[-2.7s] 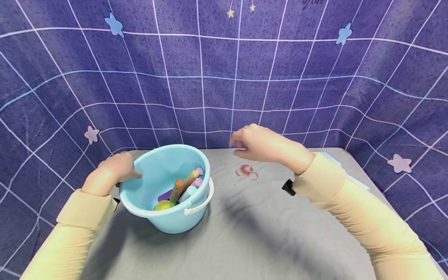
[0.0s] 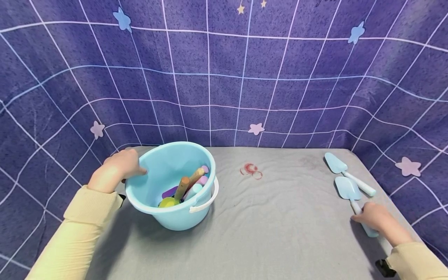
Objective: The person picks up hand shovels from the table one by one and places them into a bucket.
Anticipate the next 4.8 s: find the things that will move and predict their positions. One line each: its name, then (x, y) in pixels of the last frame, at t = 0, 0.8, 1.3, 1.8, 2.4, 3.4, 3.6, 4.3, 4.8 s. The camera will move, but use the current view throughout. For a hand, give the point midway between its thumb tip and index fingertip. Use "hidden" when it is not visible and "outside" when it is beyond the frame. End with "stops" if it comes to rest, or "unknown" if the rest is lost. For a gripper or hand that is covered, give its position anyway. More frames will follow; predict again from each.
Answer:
light blue wide-blade hand shovel: hidden hidden (361, 201) (358, 193) (345, 175) (321, 153) (316, 151) (287, 139) (259, 133)

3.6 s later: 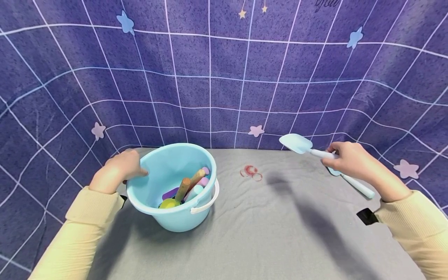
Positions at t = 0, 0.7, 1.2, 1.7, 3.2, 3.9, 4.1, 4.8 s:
light blue wide-blade hand shovel: (316, 153) (287, 142) (260, 135) (230, 140) (188, 174) (184, 176) stops
right hand: (320, 158) (293, 147) (270, 140) (238, 143) (185, 173) (180, 177) (180, 177) (191, 164)

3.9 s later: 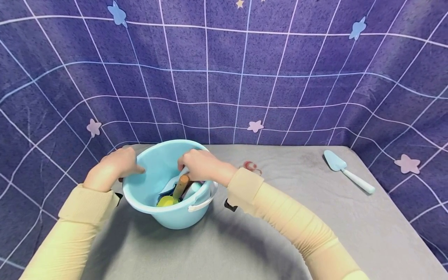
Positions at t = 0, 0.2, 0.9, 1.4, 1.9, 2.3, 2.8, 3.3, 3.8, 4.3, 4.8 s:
right hand: (178, 174) (177, 174) (188, 161) (226, 142) (278, 131) (312, 136) (337, 145) (344, 159) (345, 174) stops

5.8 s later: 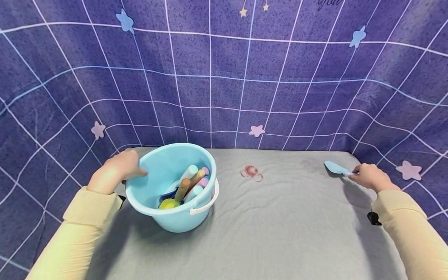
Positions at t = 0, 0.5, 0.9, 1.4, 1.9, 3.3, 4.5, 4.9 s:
light blue pointed hand trowel: (351, 173) (352, 168) (343, 159) (325, 148) (311, 139) (257, 131) (200, 156) (191, 164)
right hand: (347, 176) (349, 172) (343, 163) (325, 149) (310, 140) (257, 133) (201, 154) (190, 164)

